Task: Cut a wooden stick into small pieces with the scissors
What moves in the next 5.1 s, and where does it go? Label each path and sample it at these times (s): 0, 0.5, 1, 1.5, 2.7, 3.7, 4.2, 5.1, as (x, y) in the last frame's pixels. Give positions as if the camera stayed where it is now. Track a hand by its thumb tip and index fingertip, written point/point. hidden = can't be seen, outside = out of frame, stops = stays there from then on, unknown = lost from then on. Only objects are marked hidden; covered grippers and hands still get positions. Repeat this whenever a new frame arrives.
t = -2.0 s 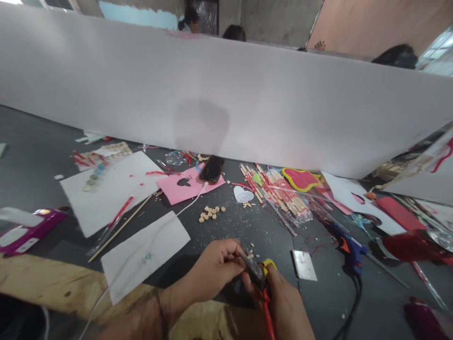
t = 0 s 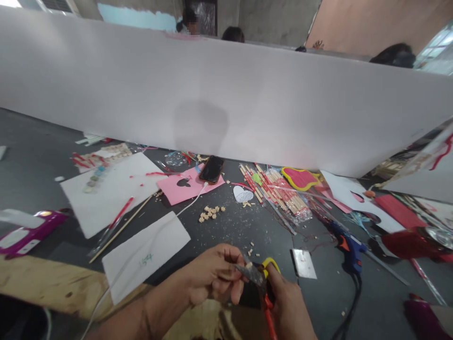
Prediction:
short wooden stick: (245, 266) (240, 252) (243, 251) (247, 254) (243, 252) (241, 252) (241, 255) (243, 259)
left hand: (249, 271)/(244, 274) (243, 254)/(248, 262) (249, 250)/(245, 259) (249, 257)/(252, 266) (243, 253)/(250, 260) (241, 254)/(246, 263) (247, 257)/(246, 264) (250, 268)/(245, 266)
right hand: (268, 288)/(259, 281) (267, 284)/(260, 272) (267, 284)/(261, 271) (250, 291)/(261, 265) (258, 277)/(257, 272) (264, 286)/(259, 274) (258, 282)/(256, 275) (253, 285)/(257, 275)

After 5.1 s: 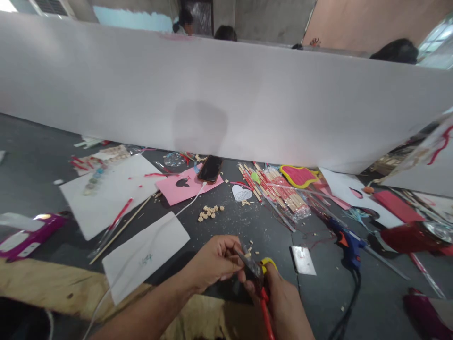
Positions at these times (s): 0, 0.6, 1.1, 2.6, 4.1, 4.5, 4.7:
scissors with red and yellow handles: (260, 278) (260, 278) (258, 276) (258, 277) (255, 278) (278, 259) (281, 262)
short wooden stick: (241, 257) (242, 260) (239, 251) (241, 250) (240, 247) (229, 235) (231, 239)
left hand: (248, 265)/(243, 263) (248, 268)/(244, 266) (246, 251)/(242, 258) (241, 253)/(244, 262) (240, 244)/(237, 257) (233, 236)/(235, 238) (234, 240)/(235, 244)
right hand: (252, 282)/(256, 273) (261, 278)/(257, 273) (254, 277)/(256, 272) (251, 284)/(255, 276) (249, 298)/(246, 301) (276, 274)/(281, 268) (279, 277)/(287, 270)

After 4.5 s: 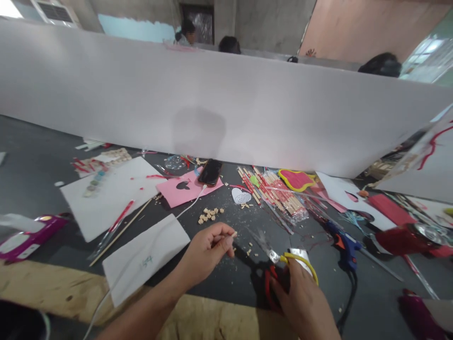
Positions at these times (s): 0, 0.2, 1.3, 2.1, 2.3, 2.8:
scissors with red and yellow handles: (277, 261) (280, 264) hidden (312, 274) (327, 272) (303, 247)
short wooden stick: (231, 236) (233, 240) (206, 260) (210, 250) (211, 248) (214, 241)
white paper with green writing: (146, 260) (146, 260) (146, 260) (147, 255) (147, 287) (149, 291)
left hand: (235, 236)/(236, 239) (235, 240)/(236, 244) (211, 268)/(216, 256) (176, 252)/(181, 238) (179, 263)/(183, 249) (229, 254)/(234, 243)

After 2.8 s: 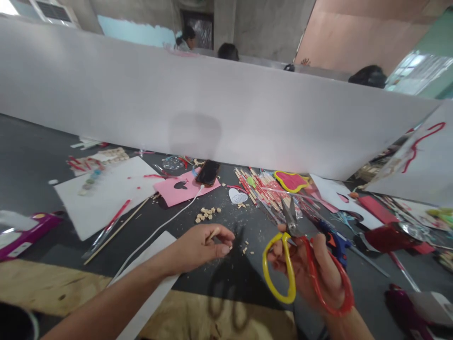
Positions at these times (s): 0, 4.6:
scissors with red and yellow handles: (296, 240) (268, 264)
short wooden stick: (211, 236) (229, 269)
left hand: (226, 248)/(230, 238) (255, 277)/(261, 266)

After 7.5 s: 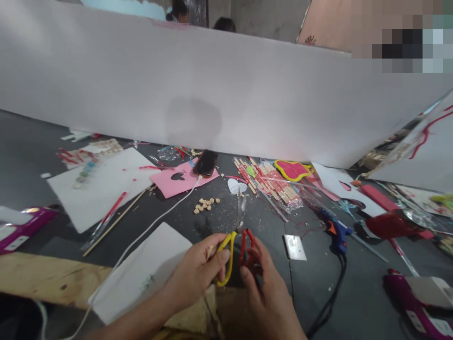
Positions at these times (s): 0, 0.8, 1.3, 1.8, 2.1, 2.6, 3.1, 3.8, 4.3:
scissors with red and yellow handles: (239, 232) (249, 269) (246, 268) stops
short wooden stick: (210, 252) (223, 235) (221, 240) (223, 241) (223, 242) (224, 242) stops
left hand: (232, 250)/(236, 242) (228, 236)/(232, 242) (226, 242)/(230, 246) (228, 245)/(232, 251) (227, 246)/(232, 250) (226, 246)/(231, 248) (232, 245)/(233, 251) (229, 246)/(234, 250) (228, 249)/(232, 254)
right hand: (248, 267)/(253, 239) (248, 288)/(248, 253) (246, 288)/(246, 253) (245, 290)/(245, 254) (247, 287)/(247, 251) (245, 290)/(246, 252) (242, 292)/(246, 249) (246, 280)/(243, 245) (243, 283)/(243, 248)

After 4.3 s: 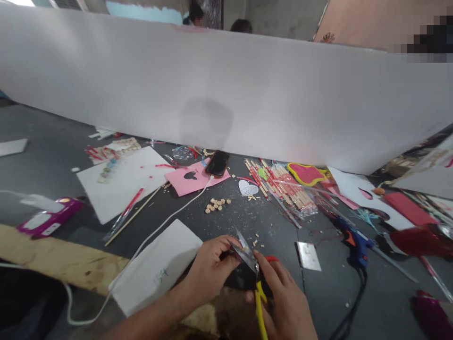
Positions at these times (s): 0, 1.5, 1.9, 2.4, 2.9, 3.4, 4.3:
scissors with red and yellow handles: (258, 272) (260, 276) (260, 278) stops
short wooden stick: (237, 249) (238, 255) (240, 256) (243, 260) stops
left hand: (241, 253)/(245, 259) (246, 259)/(243, 264) (246, 260)/(242, 266) (245, 262)/(245, 268) (244, 260)/(244, 265) (243, 260)/(246, 269) (248, 260)/(246, 269)
right hand: (254, 289)/(254, 252) (258, 296)/(256, 254) (256, 287)/(267, 261) (255, 282)/(263, 272) (253, 282)/(263, 279) (260, 289)/(262, 272) (256, 285)/(261, 273)

